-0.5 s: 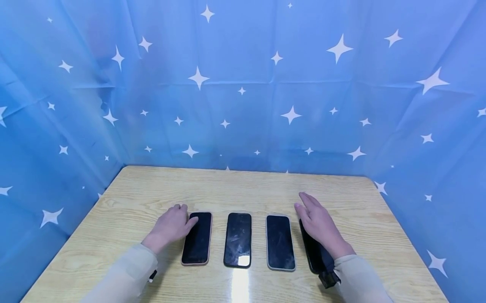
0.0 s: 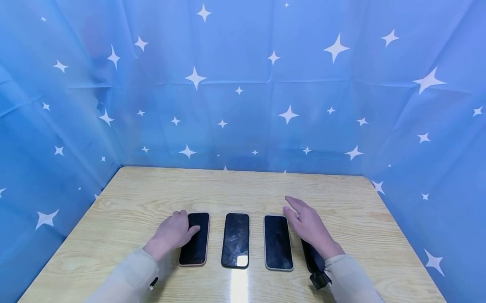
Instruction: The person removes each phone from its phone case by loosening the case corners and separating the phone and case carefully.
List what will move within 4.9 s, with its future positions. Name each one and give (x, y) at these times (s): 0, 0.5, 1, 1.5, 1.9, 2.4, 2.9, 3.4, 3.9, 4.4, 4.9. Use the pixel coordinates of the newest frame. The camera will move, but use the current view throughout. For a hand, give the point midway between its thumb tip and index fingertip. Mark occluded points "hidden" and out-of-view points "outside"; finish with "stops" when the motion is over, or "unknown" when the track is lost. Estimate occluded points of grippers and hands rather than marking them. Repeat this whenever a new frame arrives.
black-screen smartphone: (194, 239) (195, 239) (195, 239) (198, 237) (201, 234) (211, 223) (228, 220) (241, 218) (243, 217) (247, 211) (248, 214)
pink phone case: (194, 239) (195, 239) (195, 239) (198, 237) (201, 234) (211, 223) (228, 220) (241, 218) (243, 217) (247, 211) (248, 214)
left hand: (195, 223) (200, 228) (199, 227) (201, 226) (204, 220) (212, 214) (227, 212) (239, 211) (241, 211) (246, 217) (246, 220)
right hand: (292, 202) (283, 205) (278, 207) (274, 207) (274, 207) (268, 207) (262, 202) (262, 205) (263, 199) (266, 194) (270, 193)

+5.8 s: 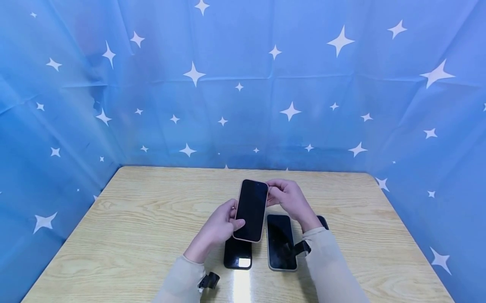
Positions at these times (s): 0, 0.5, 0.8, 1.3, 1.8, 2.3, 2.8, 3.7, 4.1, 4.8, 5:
black-screen smartphone: (251, 210) (250, 211) (251, 209) (247, 205) (243, 195) (237, 189) (238, 188) (239, 191) (235, 189) stops
pink phone case: (251, 210) (250, 211) (251, 209) (247, 205) (243, 195) (237, 189) (238, 188) (239, 191) (236, 189) stops
left hand: (249, 219) (249, 218) (249, 218) (246, 211) (242, 201) (237, 195) (238, 194) (239, 197) (237, 196) stops
right hand: (271, 188) (271, 186) (272, 184) (267, 182) (260, 193) (255, 214) (254, 215) (253, 214) (252, 213) (252, 209) (252, 208)

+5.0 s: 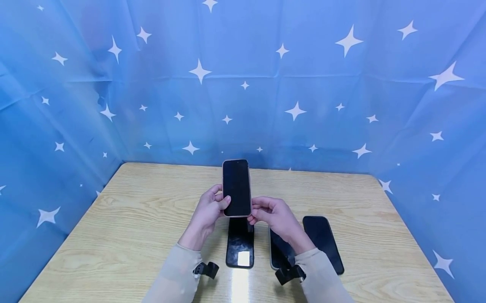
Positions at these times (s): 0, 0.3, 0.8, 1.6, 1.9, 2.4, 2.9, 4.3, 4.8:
black-screen smartphone: (236, 188) (239, 188) (243, 192) (245, 193) (245, 192) (248, 191) (246, 193) (254, 188) (255, 188)
pink phone case: (237, 188) (239, 188) (243, 192) (243, 193) (241, 193) (232, 193) (230, 195) (212, 203) (207, 209)
left hand: (237, 194) (238, 195) (243, 198) (245, 200) (244, 200) (240, 197) (234, 199) (208, 210) (203, 216)
right hand: (256, 208) (260, 208) (264, 215) (261, 213) (259, 216) (262, 215) (263, 214) (269, 207) (269, 205)

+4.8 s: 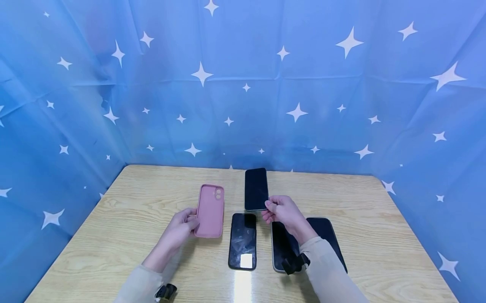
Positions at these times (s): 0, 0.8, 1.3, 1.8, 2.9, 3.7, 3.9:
black-screen smartphone: (257, 189) (252, 187) (248, 187) (245, 185) stops
pink phone case: (210, 211) (207, 215) (208, 213) (205, 213) (204, 213) (207, 224) (208, 228)
left hand: (205, 218) (204, 222) (204, 222) (204, 222) (203, 222) (204, 231) (204, 234)
right hand: (271, 207) (265, 202) (261, 198) (260, 196) (257, 198) (262, 193) (263, 194)

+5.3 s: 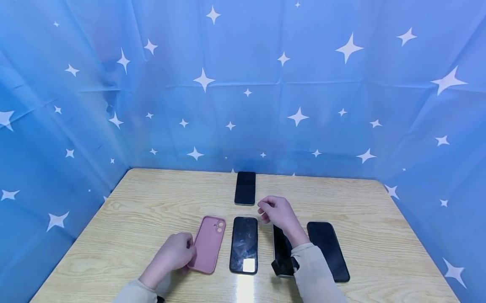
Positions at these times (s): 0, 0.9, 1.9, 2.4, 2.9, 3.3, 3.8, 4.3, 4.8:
pink phone case: (207, 244) (205, 234) stops
smartphone with black case: (244, 245) (244, 245) (244, 245) (244, 245) (244, 245) (244, 245) (243, 245) (243, 239) (251, 230)
left hand: (198, 252) (197, 249) (225, 244) (235, 251) (237, 255) (237, 254) (237, 249) (236, 245) (240, 239)

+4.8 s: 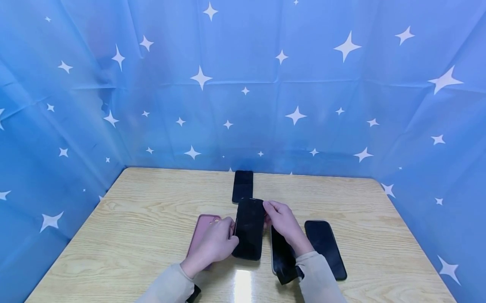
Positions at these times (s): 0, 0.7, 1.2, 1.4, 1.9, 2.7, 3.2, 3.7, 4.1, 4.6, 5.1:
smartphone with black case: (248, 229) (253, 220) (252, 223) (251, 224) (251, 224) (253, 224) (249, 220) (245, 212) (240, 204) (239, 199) (240, 199)
left hand: (237, 238) (254, 235) (251, 238) (250, 239) (249, 238) (252, 236) (249, 233) (246, 227) (242, 218) (242, 214) (242, 212)
right hand: (269, 208) (274, 201) (273, 198) (274, 198) (273, 199) (274, 197) (269, 196) (263, 202) (258, 208) (255, 213) (256, 214)

